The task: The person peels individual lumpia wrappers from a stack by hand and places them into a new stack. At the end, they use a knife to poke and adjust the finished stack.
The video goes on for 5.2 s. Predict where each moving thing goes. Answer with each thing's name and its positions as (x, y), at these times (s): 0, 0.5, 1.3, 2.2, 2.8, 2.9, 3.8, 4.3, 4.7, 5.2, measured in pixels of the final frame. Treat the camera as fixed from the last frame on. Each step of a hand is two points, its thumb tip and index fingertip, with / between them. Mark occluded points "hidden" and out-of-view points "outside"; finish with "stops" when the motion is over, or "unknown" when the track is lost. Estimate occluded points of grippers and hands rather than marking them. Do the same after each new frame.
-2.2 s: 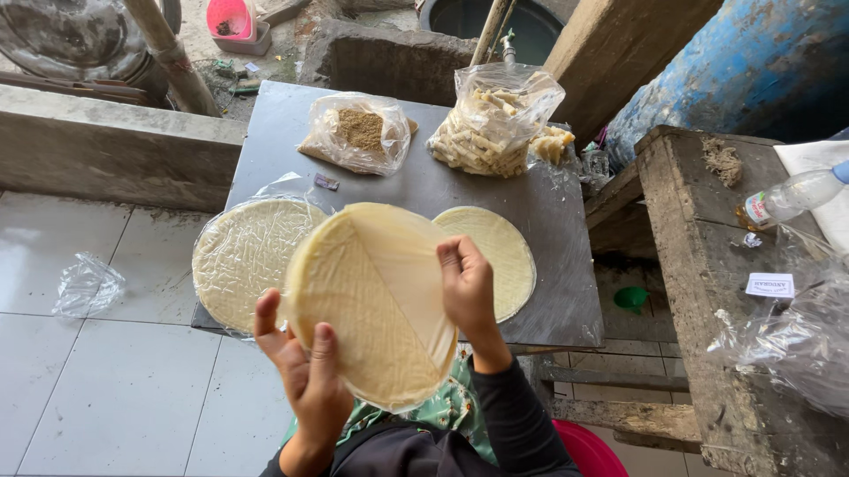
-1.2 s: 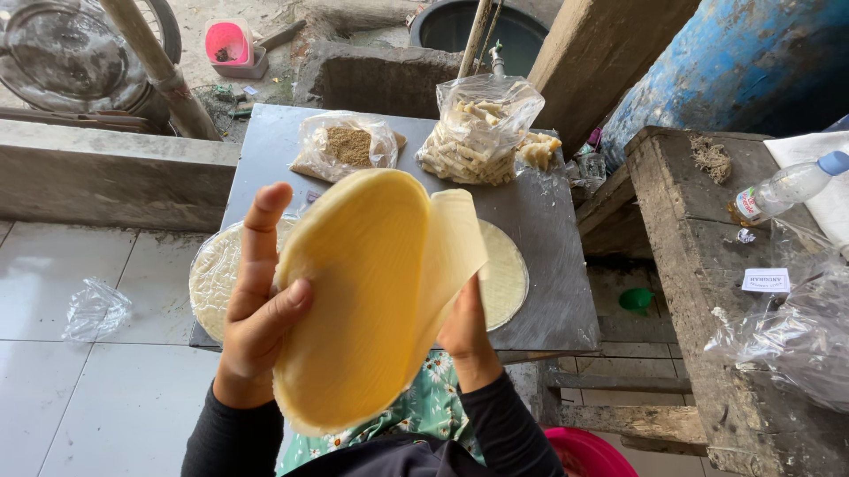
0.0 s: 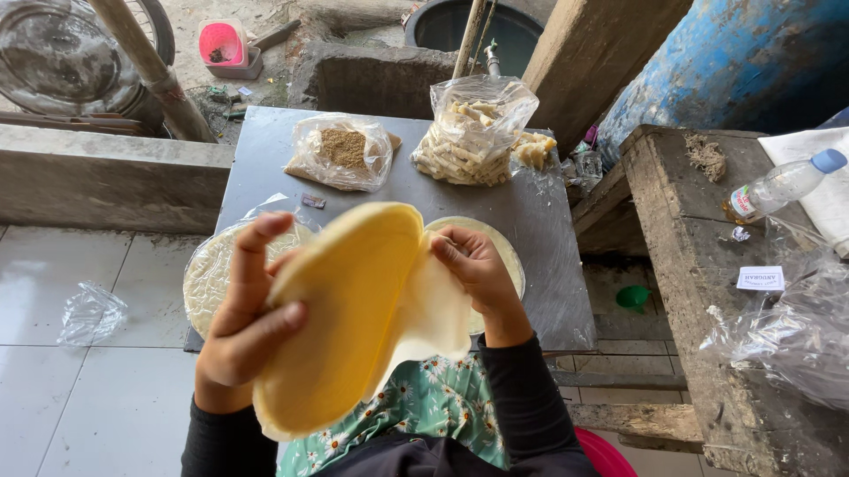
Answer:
thin stack of lumpia wrappers: (340, 318) (301, 291) (191, 331) (223, 328) (236, 327) (238, 328) (254, 325) (344, 304) (397, 306) (405, 313)
single round lumpia wrapper: (432, 307) (450, 296) (528, 226) (459, 265) stops
left hand: (300, 316)/(282, 217) (224, 270)/(203, 240) (135, 331)/(86, 304) (173, 330)/(111, 308) (190, 326)/(129, 306) (192, 327)/(132, 305) (215, 323)/(172, 288) (351, 317)/(310, 277) (422, 329)/(400, 279) (433, 340)/(415, 287)
right hand: (440, 242)/(431, 251) (507, 237)/(496, 243) (557, 172)/(549, 170) (423, 306)/(418, 288) (424, 335)/(424, 299) (440, 335)/(439, 294) (450, 298)/(464, 285) (413, 306)/(418, 293) (428, 343)/(435, 310) (442, 368)/(446, 324)

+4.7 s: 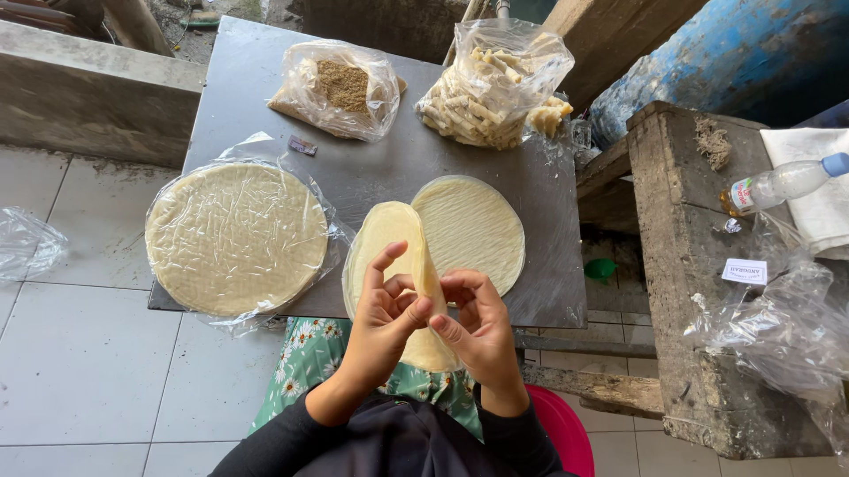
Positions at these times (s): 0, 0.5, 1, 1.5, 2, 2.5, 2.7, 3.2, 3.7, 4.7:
thin stack of lumpia wrappers: (401, 276) (408, 284) (416, 290) (420, 289) (411, 291) (400, 311) (400, 325) (388, 314) (402, 313) (475, 280)
left hand: (425, 302)/(402, 245) (437, 314)/(417, 256) (446, 311)/(419, 256) (445, 311)/(415, 258) (423, 334)/(401, 281) (404, 327)/(380, 271) (385, 320)/(368, 270) (402, 350)/(362, 287) (405, 338)/(376, 277) (495, 325)/(478, 282)
right hand: (434, 318)/(442, 283) (448, 346)/(452, 299) (456, 311)/(460, 306) (489, 296)/(471, 293) (464, 281)/(455, 285) (422, 326)/(428, 328) (393, 380)/(409, 367) (411, 372)/(432, 342) (407, 372)/(431, 341) (491, 372)/(513, 326)

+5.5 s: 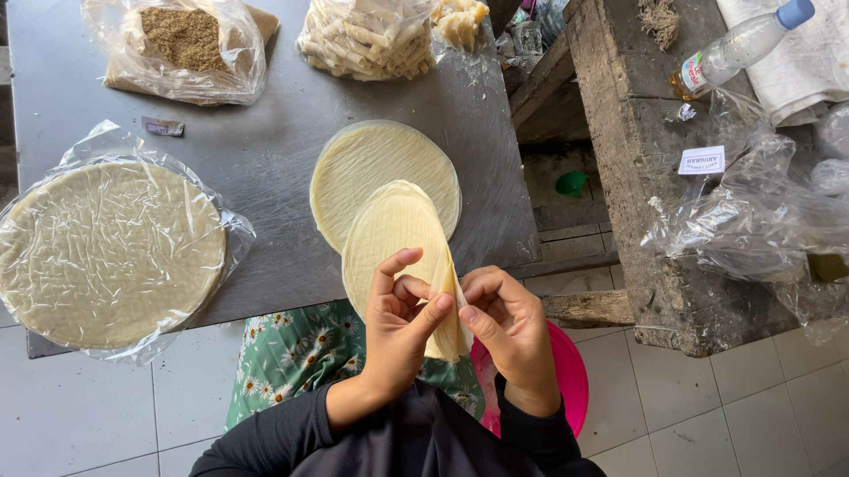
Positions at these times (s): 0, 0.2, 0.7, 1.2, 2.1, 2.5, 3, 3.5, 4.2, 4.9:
thin stack of lumpia wrappers: (403, 252) (405, 252) (402, 259) (390, 260) (286, 294) (255, 307) outside (52, 373) (77, 365) (155, 343)
single round lumpia wrapper: hidden hidden hidden (436, 303) (364, 274) (407, 226) (471, 163) (390, 190) (381, 201) (383, 203)
left hand: (447, 301)/(419, 253) (443, 300)/(417, 254) (449, 312)/(411, 248) (414, 314)/(385, 254) (242, 330)/(190, 262) (156, 333)/(99, 257) outside outside outside (97, 352)/(15, 287)
right hand: (465, 309)/(470, 304) (469, 302)/(467, 304) (452, 309)/(451, 313) (463, 269)/(447, 275) (405, 208)/(403, 224) (467, 169)/(458, 185) (517, 77)/(506, 100) (352, 218)/(343, 205) (331, 245)/(329, 229) (336, 272)/(340, 239)

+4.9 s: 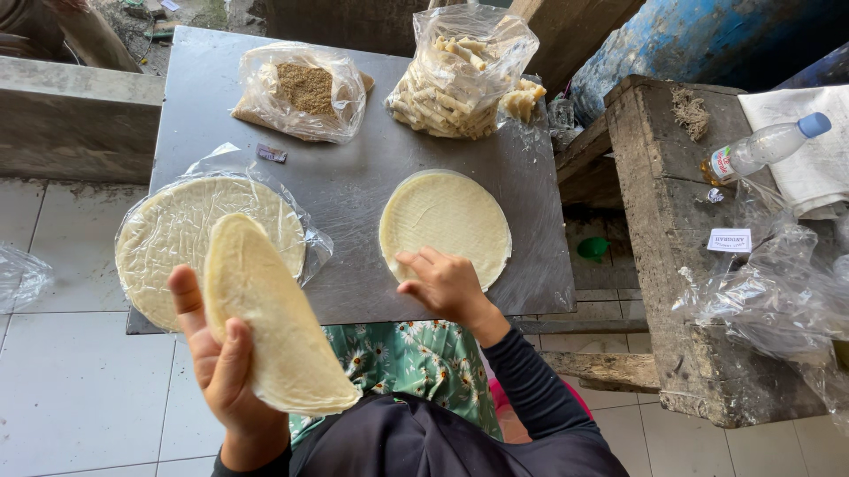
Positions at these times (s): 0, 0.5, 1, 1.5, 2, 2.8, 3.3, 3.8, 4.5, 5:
thin stack of lumpia wrappers: (275, 321) (299, 319) (301, 318) (309, 319) (359, 266) (391, 269) (379, 280) (370, 285) (369, 278) (365, 322)
left hand: (240, 320)/(183, 263) (276, 316)/(222, 260) (284, 314)/(227, 258) (291, 313)/(235, 255) (368, 272)/(322, 228) (405, 279)/(374, 230) (391, 292)/(343, 235) (378, 298)/(325, 242) (388, 307)/(344, 250) (332, 334)/(293, 250)
right hand: (402, 285)/(403, 259) (453, 186)/(450, 174) (443, 178)/(445, 169) (444, 173)/(446, 170) (408, 317)/(406, 278) (431, 296)/(418, 281) (436, 325)/(441, 311) (471, 449)/(473, 457) (425, 262)/(412, 263) (440, 252)/(419, 250)

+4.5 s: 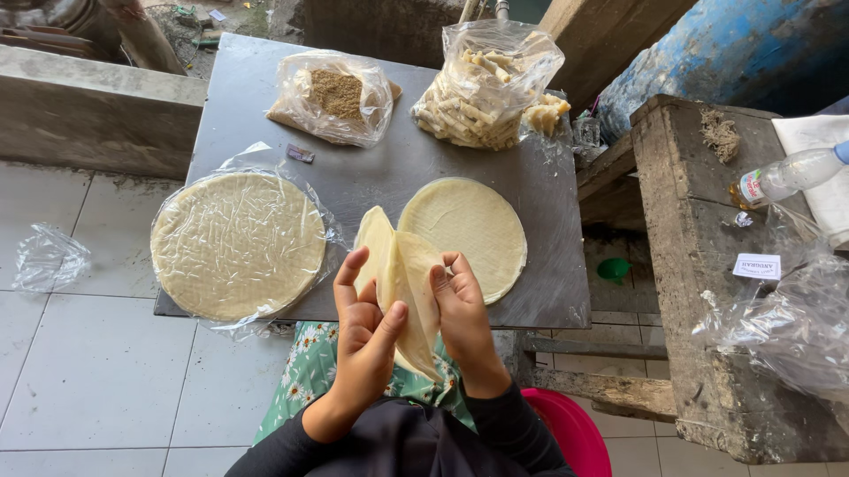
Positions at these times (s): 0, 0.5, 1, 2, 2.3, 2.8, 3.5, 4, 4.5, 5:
thin stack of lumpia wrappers: (385, 278) (378, 319) (337, 350) (306, 335) (238, 314) (106, 395) (112, 364) (129, 358) (126, 362) (126, 353)
single round lumpia wrapper: (419, 291) (430, 287) (418, 288) (429, 318) (455, 291) (615, 203) (458, 232) (466, 236) (464, 237) (461, 242)
left hand: (401, 307)/(362, 250) (346, 328)/(315, 247) (309, 368)/(301, 263) (219, 340)/(190, 267) (129, 323)/(79, 284) (100, 344)/(48, 321) (88, 342)/(30, 323) (78, 352)/(13, 337) (74, 353)/(8, 337) (79, 347)/(10, 336)
right hand: (439, 266)/(427, 267) (455, 257)/(434, 254) (465, 264)/(453, 266) (472, 251)/(461, 257) (534, 257)/(518, 260) (597, 186)/(600, 187) (409, 290)/(415, 264) (495, 283)/(485, 273) (492, 287)/(490, 281) (455, 306)/(464, 287)

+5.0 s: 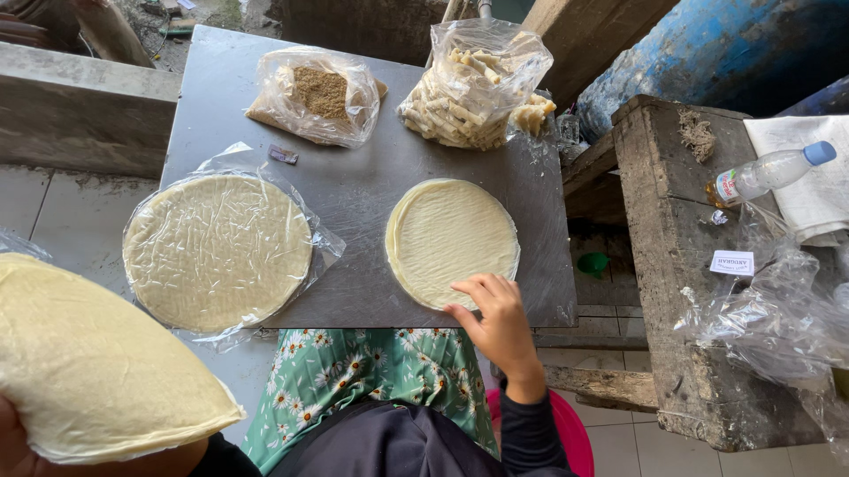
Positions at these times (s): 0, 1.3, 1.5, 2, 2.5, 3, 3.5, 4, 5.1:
thin stack of lumpia wrappers: (103, 364) (144, 346) (252, 321) (392, 279) (402, 278) (400, 284) (372, 277) (351, 278) (380, 299)
single round lumpia wrapper: hidden hidden hidden hidden hidden hidden hidden (392, 293) (473, 260)
left hand: (52, 361)/outside (101, 340)/outside (233, 311)/(140, 275) (381, 295)/(372, 252) (416, 324)/(379, 259) (411, 317)/(380, 260) (419, 353)/(370, 272) (348, 323)/(361, 286) (318, 305)/(348, 275)
right hand: (448, 307)/(457, 287) (386, 242)/(394, 247) (377, 260)/(381, 258) (390, 360)/(405, 304) (410, 338)/(420, 300) (418, 336)/(419, 307) (396, 301)/(392, 297) (414, 261)/(412, 267) (509, 237)/(506, 251)

